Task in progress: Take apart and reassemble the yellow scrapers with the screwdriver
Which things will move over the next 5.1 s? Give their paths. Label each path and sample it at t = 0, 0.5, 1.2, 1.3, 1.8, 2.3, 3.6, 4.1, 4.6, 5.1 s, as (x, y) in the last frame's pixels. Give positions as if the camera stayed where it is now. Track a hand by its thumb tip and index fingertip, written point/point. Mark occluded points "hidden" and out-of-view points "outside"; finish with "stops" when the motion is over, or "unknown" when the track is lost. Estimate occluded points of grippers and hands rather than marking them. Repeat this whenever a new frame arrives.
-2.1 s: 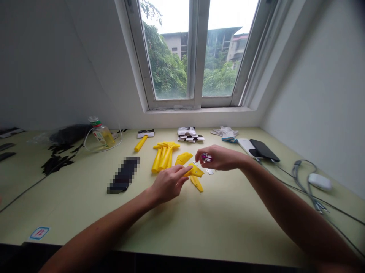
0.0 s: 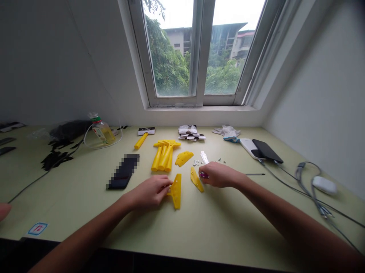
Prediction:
purple-handled screwdriver: (205, 175) (224, 156) (205, 158) (197, 159) (193, 160) (219, 152) (201, 176) (207, 161) (224, 156) (196, 140)
yellow scraper handle: (168, 192) (167, 192) (168, 191) (168, 192) (165, 192) (164, 192) (156, 153) stops
yellow clamp plate: (196, 180) (196, 180) (196, 180) (196, 180) (196, 180) (196, 180) (196, 180) (198, 166) (181, 154) (188, 142)
left hand: (170, 189)/(173, 191) (171, 198)/(178, 183) (172, 196)/(179, 184) (172, 196)/(179, 184) (172, 197)/(179, 184) (171, 197)/(179, 185) (166, 144)/(161, 142) (163, 142)/(159, 139) (159, 139)/(156, 136) (189, 140)/(189, 144)
right hand: (205, 181)/(206, 181) (219, 164)/(225, 165) (203, 163)/(202, 163) (198, 165)/(197, 165) (192, 164)/(194, 165) (219, 158)/(223, 159) (202, 194)/(186, 172) (204, 177)/(194, 160) (177, 161)/(182, 155) (183, 151)/(187, 140)

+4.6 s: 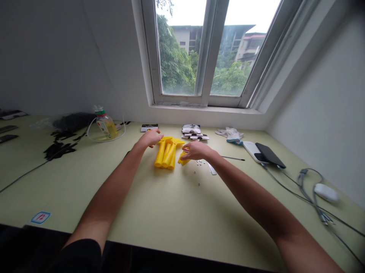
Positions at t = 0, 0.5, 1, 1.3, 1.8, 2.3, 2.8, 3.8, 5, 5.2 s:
purple-handled screwdriver: (228, 158) (202, 140) (213, 140) (217, 138) (220, 138) (225, 136) (225, 135) (225, 136) (229, 135) (229, 134)
yellow clamp plate: (185, 153) (194, 141) (192, 152) (195, 154) (193, 154) (194, 154) (193, 154) (187, 153) (194, 153) (187, 155)
left hand: (163, 136)/(160, 134) (196, 139)/(194, 144) (193, 156)/(191, 151) (190, 161)/(191, 157) (188, 158)/(190, 156) (190, 164)/(191, 168) (190, 161)/(190, 164) (189, 148)/(195, 150) (194, 156)/(193, 157) (201, 179)/(201, 175)
right hand: (181, 159)/(185, 154) (189, 150)/(193, 139) (200, 147)/(205, 136) (204, 145)/(208, 135) (206, 144)/(210, 135) (212, 139)/(214, 134) (213, 139)/(215, 135) (213, 138)/(216, 136) (214, 136)/(218, 135) (215, 136)/(218, 134)

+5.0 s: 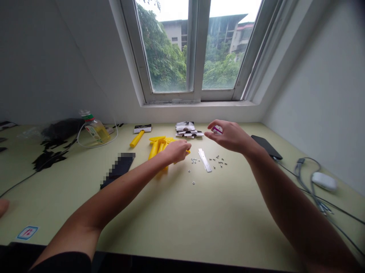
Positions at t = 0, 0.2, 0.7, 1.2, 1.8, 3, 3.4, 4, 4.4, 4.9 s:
purple-handled screwdriver: (218, 130) (218, 129) (219, 128) (218, 128) (218, 130) (251, 173) (257, 172) (259, 176) stops
yellow clamp plate: (187, 152) (179, 155) stops
yellow scraper with blade: (137, 138) (137, 138) (137, 138) (137, 138) (137, 138) (137, 138) (139, 135) (142, 129) (183, 172) (188, 172)
black and white cardboard sleeve: (143, 129) (143, 129) (143, 129) (143, 129) (143, 129) (143, 129) (144, 125) (148, 117) (187, 153) (196, 149)
left hand: (188, 155)/(187, 156) (194, 179)/(195, 174) (188, 198)/(196, 182) (190, 193)/(197, 177) (196, 183)/(199, 165) unknown
right hand: (204, 133)/(209, 131) (205, 132)/(209, 129) (205, 132)/(209, 129) (206, 131)/(209, 128) (207, 131)/(209, 129) (254, 183)/(255, 188) (244, 171)/(248, 176) (208, 171)/(207, 175) (196, 159)/(192, 159) (207, 158)/(198, 159)

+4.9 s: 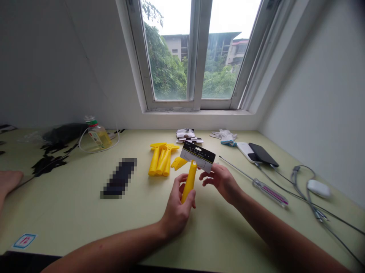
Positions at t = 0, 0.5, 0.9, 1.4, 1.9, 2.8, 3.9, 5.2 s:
purple-handled screwdriver: (256, 182) (256, 182) (256, 182) (256, 182) (256, 182) (256, 182) (260, 144) (215, 149)
yellow scraper with blade: (190, 178) (196, 185) (194, 185) (226, 153) (216, 166) (205, 181) (189, 180) (189, 185)
black and white cardboard sleeve: (197, 156) (203, 159) (199, 169) (183, 182) (170, 129) (190, 133) (187, 133) (187, 133)
left hand: (194, 189)/(189, 177) (187, 176)/(182, 163) (187, 173)/(189, 172) (169, 182)/(169, 170) (165, 131)/(164, 127) (189, 136)/(189, 139) (187, 187)/(186, 183) (184, 192)/(197, 183)
right hand: (208, 164)/(200, 166) (209, 165)/(207, 166) (208, 164)/(202, 167) (250, 141)/(243, 142) (232, 148)/(226, 151) (216, 157)/(209, 163) (261, 145)/(265, 141) (218, 134)/(222, 133)

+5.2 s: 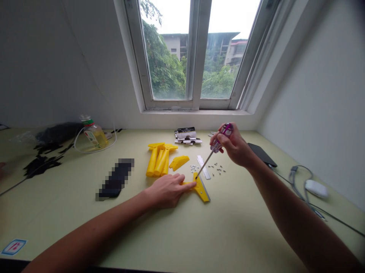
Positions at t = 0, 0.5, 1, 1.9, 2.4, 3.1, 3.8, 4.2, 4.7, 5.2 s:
purple-handled screwdriver: (214, 149) (214, 150) (209, 148) (213, 149) (212, 148) (208, 147) (215, 151) (204, 149) (206, 151) (205, 152)
left hand: (183, 193)/(196, 184) (184, 192)/(196, 183) (183, 193)/(196, 183) (183, 192)/(196, 184) (183, 191)/(196, 183) (183, 192)/(197, 184) (183, 192)/(196, 184) (184, 192)/(196, 186) (204, 171)/(207, 174) (202, 171)/(207, 173)
right hand: (218, 134)/(222, 134) (214, 141)/(220, 138) (205, 131)/(221, 136) (209, 128)/(208, 128) (205, 126)/(213, 130) (210, 139)/(205, 134) (209, 131)/(216, 130) (201, 132)/(199, 133) (204, 133)/(203, 127) (208, 138)/(202, 126)

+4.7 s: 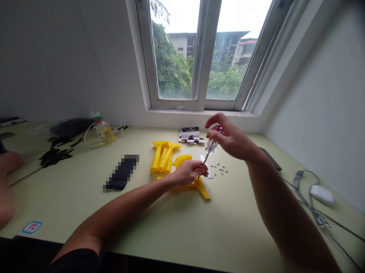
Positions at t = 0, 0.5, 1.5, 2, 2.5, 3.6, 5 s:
purple-handled screwdriver: (209, 149) (209, 150) (203, 149) (204, 148) (203, 149) (221, 153) hidden
left hand: (206, 170)/(210, 172) (205, 169)/(209, 171) (206, 170)/(205, 170) (205, 169)/(205, 168) (205, 169)/(203, 168) (192, 188)/(189, 188) (191, 188)/(188, 189)
right hand: (208, 132)/(208, 126) (213, 137)/(206, 126) (206, 134)/(200, 125) (208, 132)/(202, 122) (203, 136)/(202, 123) (236, 117)/(229, 121) unknown

